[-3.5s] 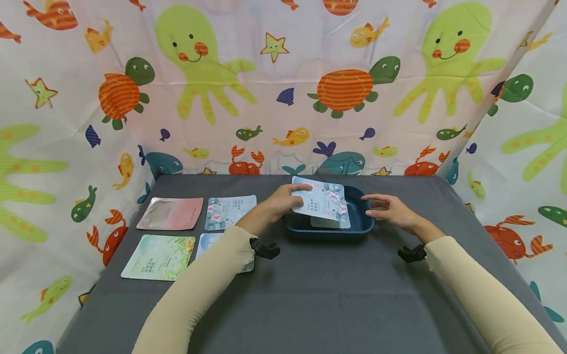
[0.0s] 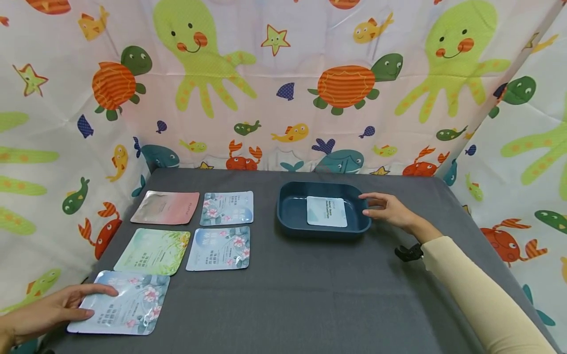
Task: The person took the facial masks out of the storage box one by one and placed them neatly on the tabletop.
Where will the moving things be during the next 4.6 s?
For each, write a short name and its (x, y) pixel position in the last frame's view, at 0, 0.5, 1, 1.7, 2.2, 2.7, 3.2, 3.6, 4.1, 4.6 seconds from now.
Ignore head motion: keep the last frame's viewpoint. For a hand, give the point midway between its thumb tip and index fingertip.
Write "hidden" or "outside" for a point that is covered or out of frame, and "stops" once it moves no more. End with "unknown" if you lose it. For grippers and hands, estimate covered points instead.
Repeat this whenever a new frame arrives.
left hand: (112, 299) (116, 286) unknown

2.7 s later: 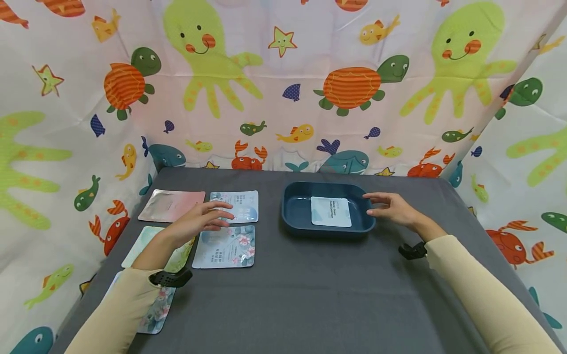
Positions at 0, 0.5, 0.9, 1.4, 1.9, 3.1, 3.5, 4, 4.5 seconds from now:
small pale blue facial mask packet: (330, 211) (330, 211) (330, 211) (330, 211) (337, 213) (333, 203) (321, 203) (296, 210) (264, 225)
left hand: (232, 209) (259, 208) (292, 198) (315, 195) (322, 197) (324, 198) (311, 197) (286, 203) (255, 217)

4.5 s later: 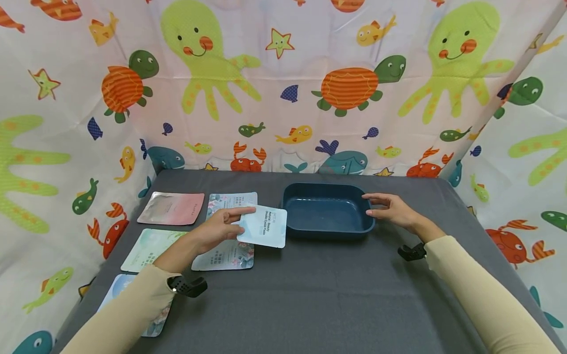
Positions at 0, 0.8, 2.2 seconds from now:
small pale blue facial mask packet: (263, 226) (224, 264) (213, 298)
left hand: (254, 218) (213, 254) (189, 266)

